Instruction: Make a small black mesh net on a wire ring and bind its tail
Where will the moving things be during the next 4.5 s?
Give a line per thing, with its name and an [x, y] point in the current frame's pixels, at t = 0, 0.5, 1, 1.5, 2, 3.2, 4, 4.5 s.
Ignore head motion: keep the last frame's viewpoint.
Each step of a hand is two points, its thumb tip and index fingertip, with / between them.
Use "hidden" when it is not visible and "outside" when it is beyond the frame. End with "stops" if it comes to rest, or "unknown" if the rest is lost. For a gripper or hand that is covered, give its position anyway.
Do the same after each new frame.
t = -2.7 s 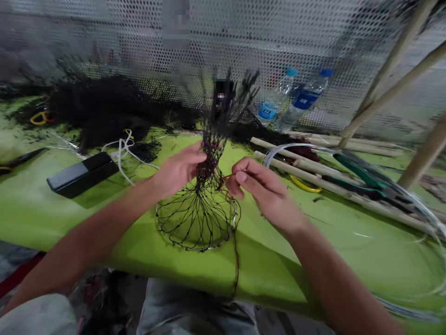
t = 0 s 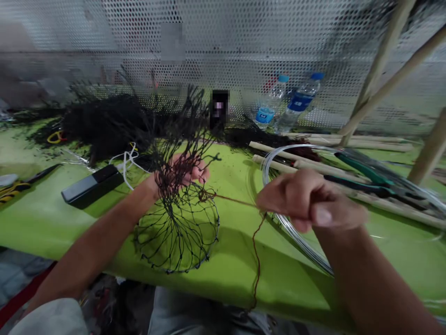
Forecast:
black mesh net on a wire ring: hidden [170, 214] [171, 214] [170, 212] hidden [178, 206] [182, 204] [182, 204]
brown twine: [263, 216] [242, 235] [218, 243] [223, 220] [230, 224] [218, 226] [218, 226] [216, 230]
right hand: [308, 219]/[306, 228] [232, 217]/[213, 201] [196, 195]/[203, 202] [214, 180]/[216, 162] [213, 177]/[213, 165] [218, 175]/[209, 164] [216, 180]/[212, 177] [218, 181]/[220, 174]

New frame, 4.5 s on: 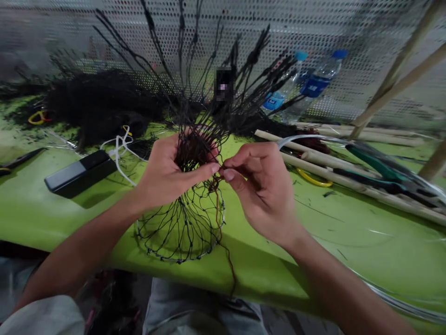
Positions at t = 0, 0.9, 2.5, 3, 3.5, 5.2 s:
black mesh net on a wire ring: [183, 197] [184, 195] [184, 191] [186, 188] [186, 187] [212, 156]
brown twine: [222, 228] [229, 211] [225, 159] [242, 148] [247, 179] [240, 112]
left hand: [228, 168]/[213, 158] [229, 176]/[215, 156] [208, 154]/[199, 147] [207, 152]/[197, 143] [209, 152]/[200, 143] unknown
right hand: [225, 172]/[229, 164] [250, 186]/[251, 190] [283, 140]/[267, 171] outside/[400, 138] [287, 144]/[305, 163] [233, 56]/[240, 83]

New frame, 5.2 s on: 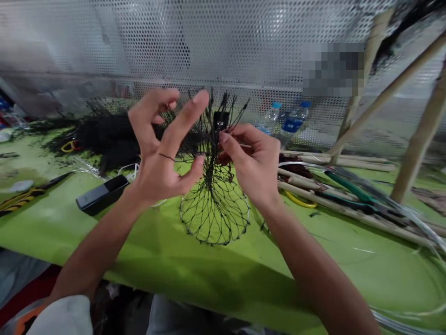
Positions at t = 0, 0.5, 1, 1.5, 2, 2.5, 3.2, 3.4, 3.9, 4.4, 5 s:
black mesh net on a wire ring: [210, 186] [215, 191] [207, 191] [197, 195] [199, 199] [198, 205] [190, 202] [190, 202] [191, 203] [192, 205] [195, 206]
brown twine: [226, 160] [225, 168] [224, 175] [211, 166] [215, 178] [219, 166] [212, 172] [212, 175] [211, 178] [212, 181] [215, 182]
left hand: [202, 158]/[199, 93] [222, 163]/[230, 161] [211, 158]/[203, 161] [205, 160]/[193, 164] [206, 167]/[197, 160] [209, 165]/[202, 166] [206, 158]/[203, 162] [205, 158]/[202, 162] [206, 157]/[199, 160] [204, 160]/[204, 160] [208, 160]/[204, 164]
right hand: [221, 134]/[226, 145] [227, 128]/[233, 141] [215, 136]/[220, 141] [202, 167]/[204, 142] [203, 165]/[211, 132] [208, 168]/[215, 136] [215, 153]/[221, 145] [212, 157]/[210, 161] [214, 166]/[209, 150] [214, 168]/[207, 150] [214, 169]/[217, 158]

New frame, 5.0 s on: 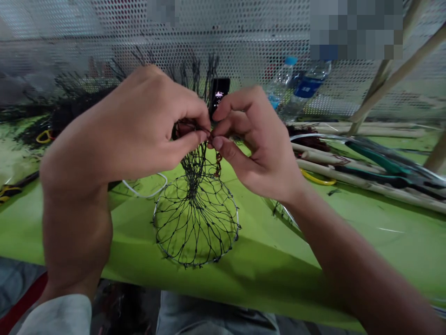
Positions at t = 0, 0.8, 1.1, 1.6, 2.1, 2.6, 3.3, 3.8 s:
brown twine: [218, 162] [219, 161] [216, 163] [216, 174] [222, 155] [218, 156] [226, 157] [219, 148]
left hand: [206, 130]/[202, 138] [206, 128]/[196, 141] [203, 130]/[205, 145] [201, 133]/[202, 149] [202, 132]/[201, 143] [202, 138]/[194, 142] [198, 131]/[190, 138] [191, 136]/[187, 142]
right hand: [215, 143]/[219, 124] [224, 134]/[217, 133] [222, 139]/[212, 142] [212, 143]/[204, 154] [234, 137]/[237, 137] [191, 157]/[206, 152] [235, 130]/[246, 133] [250, 128]/[268, 122]

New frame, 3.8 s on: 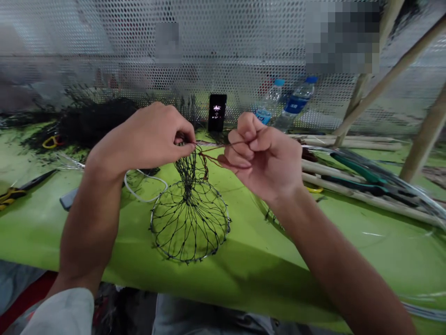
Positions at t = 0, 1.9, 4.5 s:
brown twine: [215, 158] hidden [196, 174]
left hand: [191, 147]/[188, 151] [179, 159]/[179, 162] unknown

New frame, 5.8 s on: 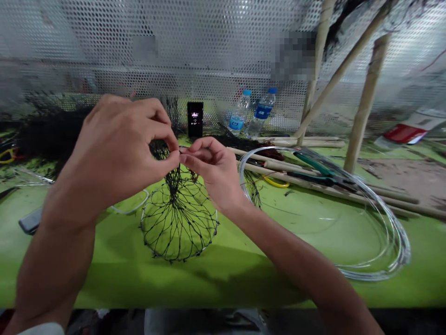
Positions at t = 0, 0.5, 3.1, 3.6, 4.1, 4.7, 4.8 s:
brown twine: [190, 171] [186, 160] [209, 175] [189, 167] [191, 191] [195, 175] [198, 176]
left hand: [180, 146]/[172, 154] [176, 140]/[179, 148] [168, 146]/[168, 154] unknown
right hand: [174, 156]/[192, 151] [183, 154]/[186, 149] [229, 139]/[227, 135] [192, 158]/[190, 167] [188, 186]/[182, 184] [197, 175]/[197, 176] [193, 175]/[203, 179]

